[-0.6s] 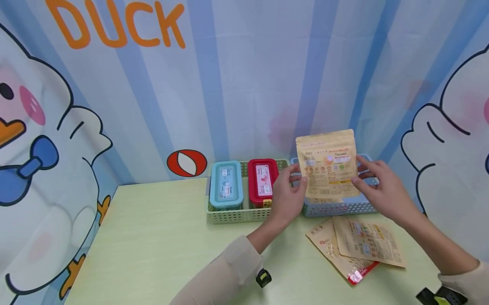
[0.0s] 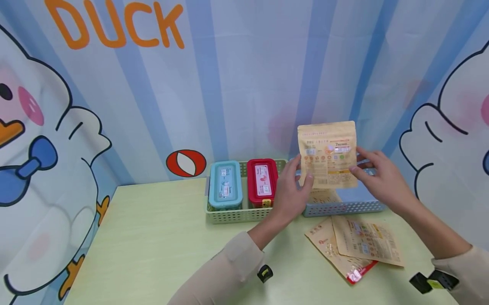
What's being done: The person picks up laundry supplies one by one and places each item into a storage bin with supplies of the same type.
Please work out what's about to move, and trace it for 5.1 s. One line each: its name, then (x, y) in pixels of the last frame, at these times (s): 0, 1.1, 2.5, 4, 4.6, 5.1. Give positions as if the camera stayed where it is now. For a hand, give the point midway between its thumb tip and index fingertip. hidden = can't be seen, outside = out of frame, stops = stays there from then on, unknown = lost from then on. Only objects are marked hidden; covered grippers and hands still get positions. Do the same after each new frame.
beige laundry supply pouch: (328, 155) (323, 156) (326, 163) (323, 182) stops
left hand: (301, 162) (298, 160) (304, 157) (311, 172) stops
right hand: (344, 156) (339, 156) (340, 157) (333, 175) (330, 178) (329, 180)

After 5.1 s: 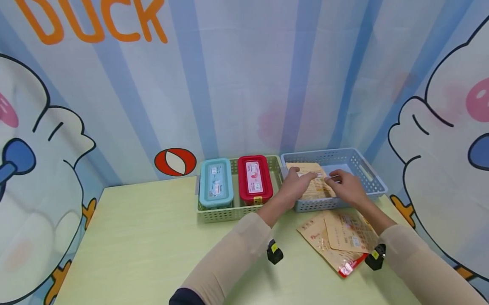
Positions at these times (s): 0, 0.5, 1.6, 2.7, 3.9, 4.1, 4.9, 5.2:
left hand: (302, 169) (303, 168) (303, 168) (307, 169) (311, 166) (311, 167) (302, 174) (301, 179)

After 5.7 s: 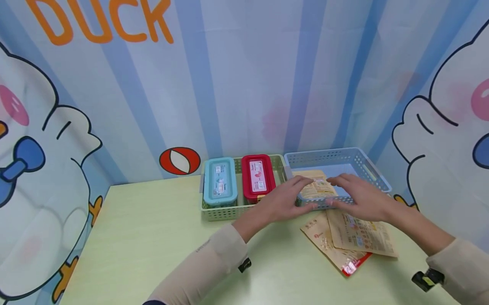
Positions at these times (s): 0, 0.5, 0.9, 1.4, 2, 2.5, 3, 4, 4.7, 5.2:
beige laundry supply pouch with red stripe: (362, 234) (362, 234) (362, 234) (362, 234) (362, 234) (362, 234) (362, 225) (348, 221) (345, 214) (348, 213)
left hand: (310, 190) (315, 208) (319, 216) (321, 223) (326, 228) (326, 226) (327, 227) (326, 219) (321, 215) (320, 210)
right hand: (320, 189) (319, 198) (320, 209) (325, 222) (326, 231) (329, 235) (331, 235) (337, 215) (344, 203) (345, 195)

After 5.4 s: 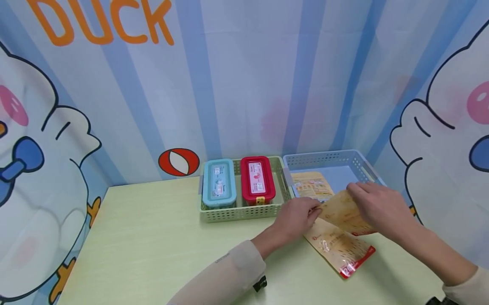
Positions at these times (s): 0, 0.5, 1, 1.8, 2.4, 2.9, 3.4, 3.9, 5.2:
beige laundry supply pouch with red stripe: (346, 213) (342, 206) (335, 197) (328, 181) (323, 172) (316, 162) (315, 159) (313, 151) (313, 146)
left hand: (316, 207) (310, 194) (305, 182) (299, 182) (293, 173) (289, 167) (285, 162) (284, 157) (293, 157)
right hand: (342, 193) (344, 185) (344, 177) (347, 164) (346, 157) (338, 163) (333, 162) (332, 157) (331, 146)

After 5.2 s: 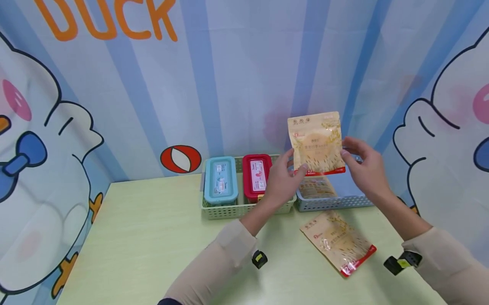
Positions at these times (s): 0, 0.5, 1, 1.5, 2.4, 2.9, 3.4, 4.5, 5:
beige laundry supply pouch with red stripe: (316, 144) (318, 155) (319, 160) (319, 167) (317, 174) (316, 177) (316, 180) stops
left hand: (295, 156) (298, 163) (301, 167) (304, 173) (303, 180) (302, 183) (303, 190) (303, 196) (306, 192)
right hand: (334, 145) (335, 153) (334, 155) (333, 159) (330, 166) (328, 168) (324, 171) stops

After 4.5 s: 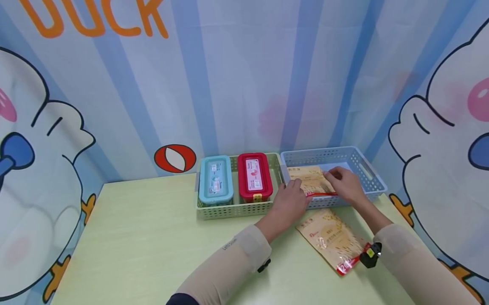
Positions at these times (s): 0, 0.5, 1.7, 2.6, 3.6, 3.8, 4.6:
left hand: (299, 195) (302, 191) (301, 191) (301, 224) stops
right hand: (319, 172) (318, 171) (315, 179) (322, 199) (325, 213) stops

